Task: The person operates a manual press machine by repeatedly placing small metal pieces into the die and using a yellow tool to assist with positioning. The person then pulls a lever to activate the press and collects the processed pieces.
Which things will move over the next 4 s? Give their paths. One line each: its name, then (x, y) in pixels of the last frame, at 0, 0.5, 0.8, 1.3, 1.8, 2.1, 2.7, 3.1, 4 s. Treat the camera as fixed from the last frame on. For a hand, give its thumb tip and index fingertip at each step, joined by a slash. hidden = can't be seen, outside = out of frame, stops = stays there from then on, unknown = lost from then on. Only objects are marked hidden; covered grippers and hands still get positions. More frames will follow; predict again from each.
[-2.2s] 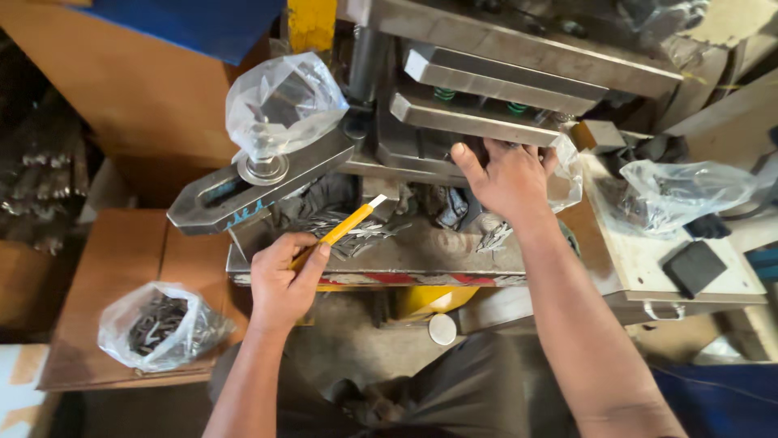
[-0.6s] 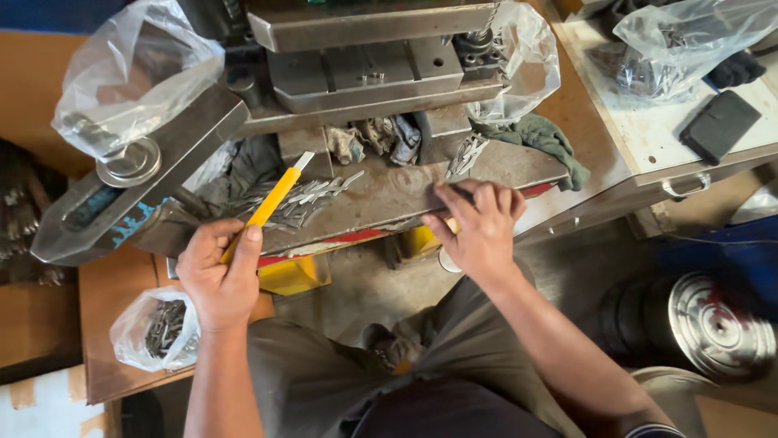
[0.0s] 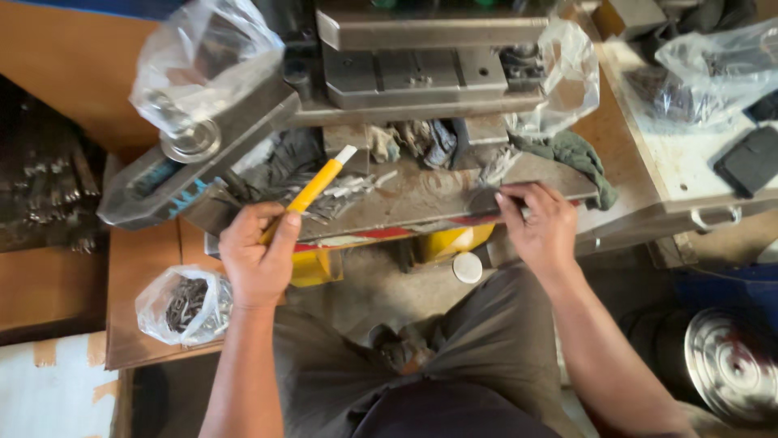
yellow-handled flat metal tool: (310, 192) (306, 190) (300, 186) (295, 190) (290, 192) (291, 192) (292, 189) stops
small thin metal strip: (491, 187) (478, 108) (437, 58) hidden hidden hidden hidden hidden hidden
right hand: (503, 197)/(508, 193) (491, 129)/(494, 119) (431, 82)/(435, 47) (396, 70)/(433, 15) (393, 60)/(429, 7) (392, 52)/(435, 8) (394, 52)/(433, 7) (409, 63)/(445, 6) (420, 98)/(461, 18)

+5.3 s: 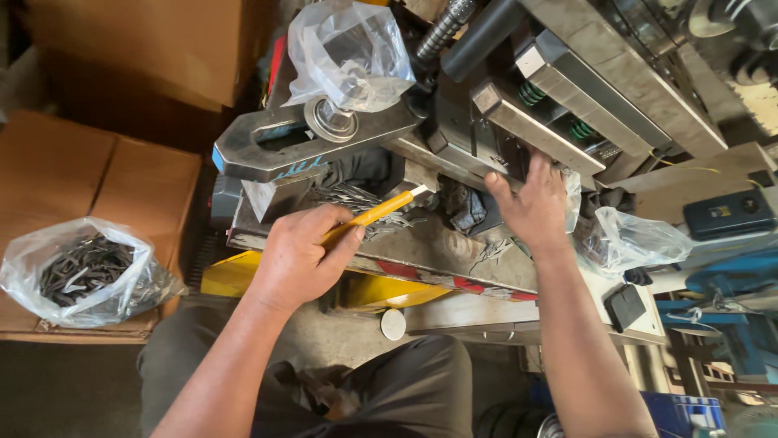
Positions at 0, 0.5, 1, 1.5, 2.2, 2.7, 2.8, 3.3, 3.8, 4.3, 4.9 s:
yellow-handled flat metal tool: (376, 213) (381, 216) (383, 212) (376, 209) (373, 210) (370, 207) (369, 208) (485, 176) (513, 172) (401, 200) (359, 199)
left hand: (360, 231)/(350, 221) (363, 232)/(352, 225) (356, 229)/(348, 224) (351, 227)/(343, 224) (347, 230)/(341, 224) (345, 227)/(338, 221) (345, 226)/(338, 220) (469, 186)/(460, 185) (508, 171)/(498, 170) (375, 223)/(372, 222) (330, 220)/(325, 210)
right hand: (488, 179)/(538, 143) (492, 186)/(534, 149) (481, 267)/(477, 262) (477, 262)/(470, 266) (477, 267)/(476, 278) (478, 275)/(475, 280) (478, 276)/(475, 281) (479, 282)/(478, 286) (480, 282)/(480, 284) (534, 236)/(567, 206) (548, 208)/(561, 206)

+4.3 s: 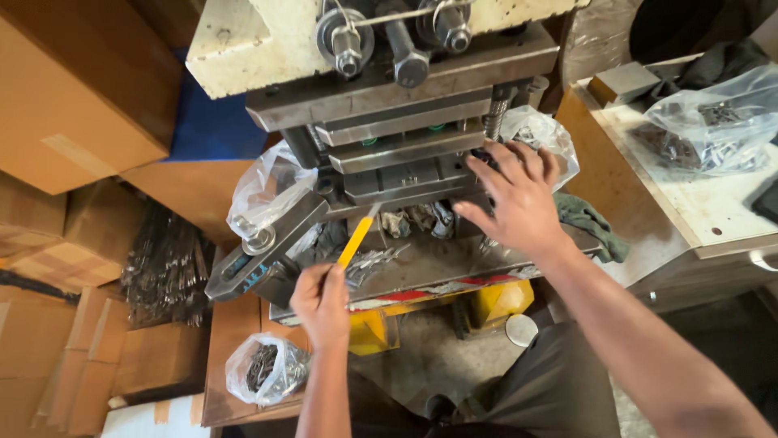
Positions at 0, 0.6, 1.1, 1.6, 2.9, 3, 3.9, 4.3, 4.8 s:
yellow-handled flat metal tool: (353, 243) (339, 255) (320, 250) (386, 178) (400, 224) (347, 247) (330, 265) stops
left hand: (339, 270)/(337, 270) (324, 280)/(318, 275) (315, 276)/(309, 273) (380, 183)/(376, 186) (380, 247)/(374, 244) (337, 270)/(332, 267) (320, 286)/(315, 285) stops
right hand: (458, 212)/(477, 168) (464, 180)/(467, 173) (543, 198)/(548, 192) (510, 235)/(515, 226) (507, 230)/(514, 213) (496, 226)/(504, 200) (460, 183)/(454, 173) (459, 180)/(460, 177) (456, 174)/(458, 162)

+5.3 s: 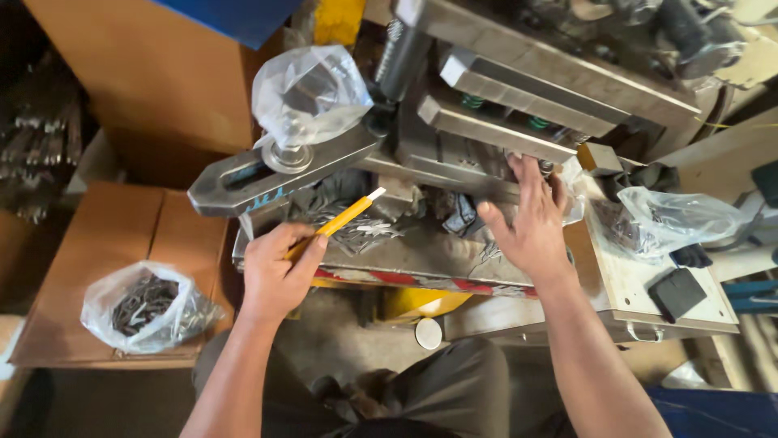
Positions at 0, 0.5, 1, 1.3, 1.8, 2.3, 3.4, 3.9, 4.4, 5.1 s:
yellow-handled flat metal tool: (338, 221) (336, 222) (341, 225) (344, 229) (353, 230) (334, 226) stops
right hand: (481, 205)/(525, 153) (462, 158)/(495, 131) (448, 168)/(488, 139) (477, 223)/(494, 197) (480, 295)/(485, 283) (516, 276)/(517, 267) (445, 167)/(487, 140) (453, 149)/(479, 121) (453, 149)/(479, 120) (455, 158)/(489, 124)

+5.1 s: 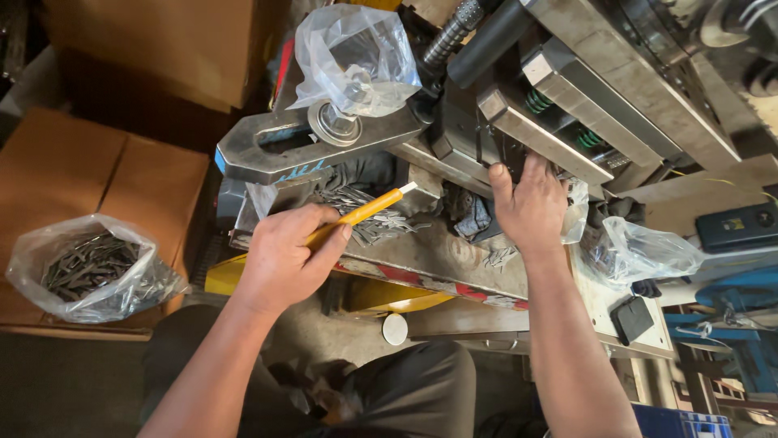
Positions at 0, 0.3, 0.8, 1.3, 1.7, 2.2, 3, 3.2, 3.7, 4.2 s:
yellow-handled flat metal tool: (365, 211) (365, 214) (363, 215) (361, 217) (367, 204) (459, 145) (437, 169) (472, 159) (457, 146) (464, 154)
left hand: (346, 230)/(338, 222) (347, 233)/(338, 225) (343, 237)/(333, 228) (343, 235)/(334, 228) (344, 220)/(334, 214) (450, 145)/(439, 140) (421, 178)/(410, 179) (457, 166)/(446, 167) (438, 148)/(431, 149) (447, 162)/(436, 164)
right hand: (494, 166)/(534, 139) (486, 177)/(532, 142) (493, 184)/(541, 153) (494, 184)/(538, 151) (464, 202)/(513, 144) (451, 182)/(492, 134) (447, 183)/(500, 137) (449, 180)/(506, 129) (452, 180)/(500, 131) (449, 182)/(497, 130)

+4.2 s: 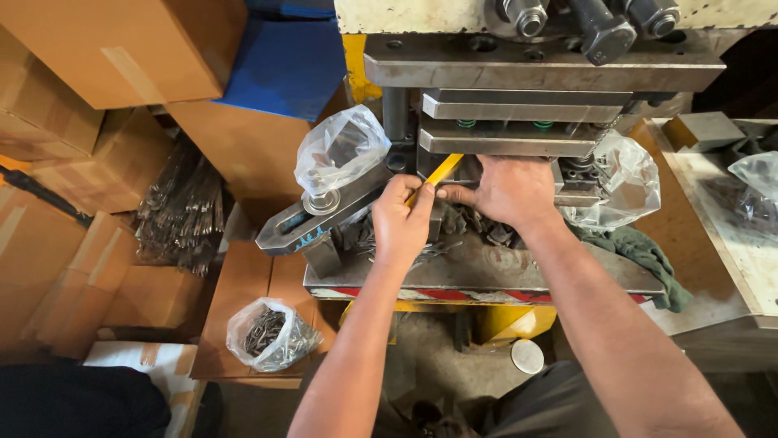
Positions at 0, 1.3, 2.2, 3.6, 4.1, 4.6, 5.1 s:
yellow-handled flat metal tool: (440, 173) (378, 248) stops
left hand: (429, 185)/(422, 190) (369, 261)/(364, 264) stops
right hand: (438, 199)/(469, 141) (362, 169)/(352, 145) (451, 205)/(471, 153) (452, 186)/(454, 179) (445, 203)/(442, 160) (450, 185)/(448, 178) (439, 207)/(450, 152)

